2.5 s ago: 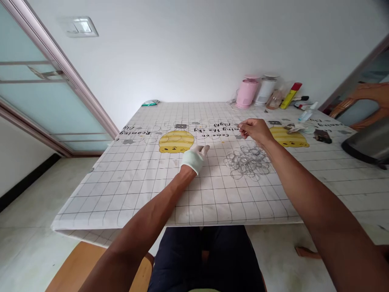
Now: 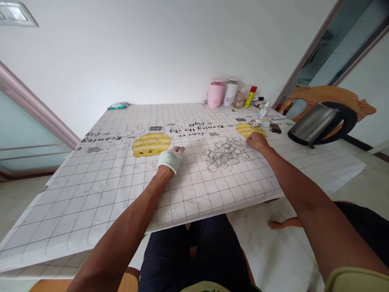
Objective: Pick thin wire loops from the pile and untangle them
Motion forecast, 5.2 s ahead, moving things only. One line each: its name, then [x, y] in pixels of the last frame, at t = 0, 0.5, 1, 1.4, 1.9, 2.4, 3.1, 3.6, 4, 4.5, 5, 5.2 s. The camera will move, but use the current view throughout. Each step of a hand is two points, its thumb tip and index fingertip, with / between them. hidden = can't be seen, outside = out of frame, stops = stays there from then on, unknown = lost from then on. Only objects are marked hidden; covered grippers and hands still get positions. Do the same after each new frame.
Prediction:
thin wire loop: hidden hidden [243, 137] [232, 140] [201, 153] [197, 156] [205, 150] [195, 149] [188, 148] [191, 145] stops
left hand: [182, 148]/[183, 155] [183, 148]/[183, 153] [182, 147]/[184, 153] [185, 147]/[186, 152] [200, 152]/[202, 157] [190, 150]/[193, 153] [194, 152]/[198, 154] [190, 150]/[193, 153] [187, 152]/[189, 158] [186, 145]/[187, 137] [186, 148]/[191, 145] [187, 148]/[191, 145]
right hand: [247, 141]/[246, 142] [247, 144]/[247, 143] [246, 131]/[245, 129] [232, 133]/[233, 134] [201, 153]/[201, 152] [201, 154]/[200, 151] [213, 147]/[214, 145] [201, 141]/[200, 144] [187, 145]/[189, 147] [194, 143]/[195, 145] [195, 147]/[195, 149] [197, 145]/[197, 148]

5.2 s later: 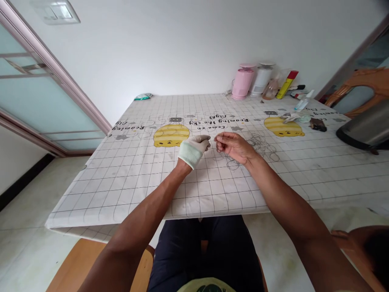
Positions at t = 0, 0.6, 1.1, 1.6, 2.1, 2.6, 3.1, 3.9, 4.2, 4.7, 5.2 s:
left hand: [206, 142]/[212, 138] [209, 143]/[212, 137] [210, 143]/[212, 137] [211, 147]/[215, 142] [208, 143]/[211, 138] [210, 141]/[213, 139] [209, 141]/[214, 142] [213, 141]/[217, 144] [215, 139]/[216, 142] [207, 141]/[210, 143] [209, 145]/[211, 153]
right hand: [218, 139]/[217, 142] [231, 121]/[219, 136] [218, 137]/[218, 140] [218, 138]/[218, 146] [218, 142]/[217, 133] [218, 140]/[213, 141] [218, 141]/[212, 142] [215, 139]/[213, 141] [223, 132]/[220, 134] [217, 138]/[217, 132] [215, 142]/[213, 147]

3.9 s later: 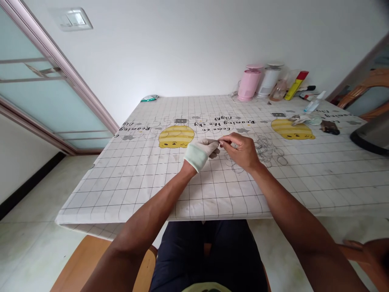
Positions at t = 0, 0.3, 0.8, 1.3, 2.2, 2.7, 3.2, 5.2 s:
left hand: [217, 143]/[222, 146] [220, 142]/[221, 144] [212, 143]/[215, 145] [214, 147]/[216, 155] [216, 155]/[216, 159] [214, 147]/[215, 156] [214, 145]/[218, 151] [223, 144]/[221, 148]
right hand: [221, 142]/[218, 143] [228, 135]/[225, 136] [223, 141]/[222, 134] [220, 145]/[218, 149] [219, 149]/[217, 153] [223, 142]/[219, 141] [221, 144]/[215, 142] [218, 140]/[216, 141]

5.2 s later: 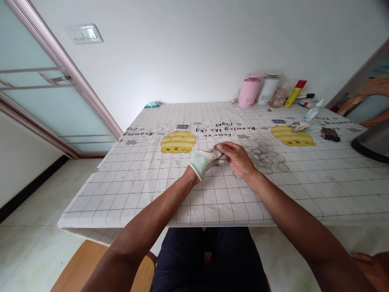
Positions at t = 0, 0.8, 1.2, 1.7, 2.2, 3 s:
left hand: [225, 150]/[222, 154] [213, 145]/[215, 150] [210, 142]/[211, 149] [208, 141]/[210, 147] [213, 145]/[212, 151] [214, 138]/[218, 146]
right hand: [219, 146]/[217, 147] [223, 147]/[223, 147] [223, 148]/[222, 149] [226, 144]/[226, 144] [223, 150]/[223, 150] [226, 148]/[223, 150]

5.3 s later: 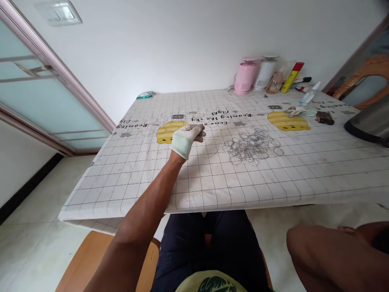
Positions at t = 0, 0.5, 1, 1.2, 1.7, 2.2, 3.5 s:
thin wire loop: [205, 129] [208, 130] [207, 131] [208, 131] [211, 136] stops

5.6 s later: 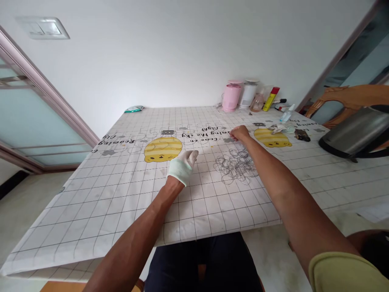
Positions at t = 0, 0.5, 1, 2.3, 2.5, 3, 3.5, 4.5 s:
tangled pile of thin wire loops: [238, 165] [238, 165] [238, 165] [238, 165] [238, 165] [238, 165] [243, 172] [251, 171]
right hand: [227, 135]/[230, 134] [240, 132]/[240, 133] [255, 146]/[257, 142] [289, 177]/[288, 176] [290, 171]/[288, 169] [294, 163]/[293, 161] [244, 183]/[246, 184] [299, 143]/[297, 147]

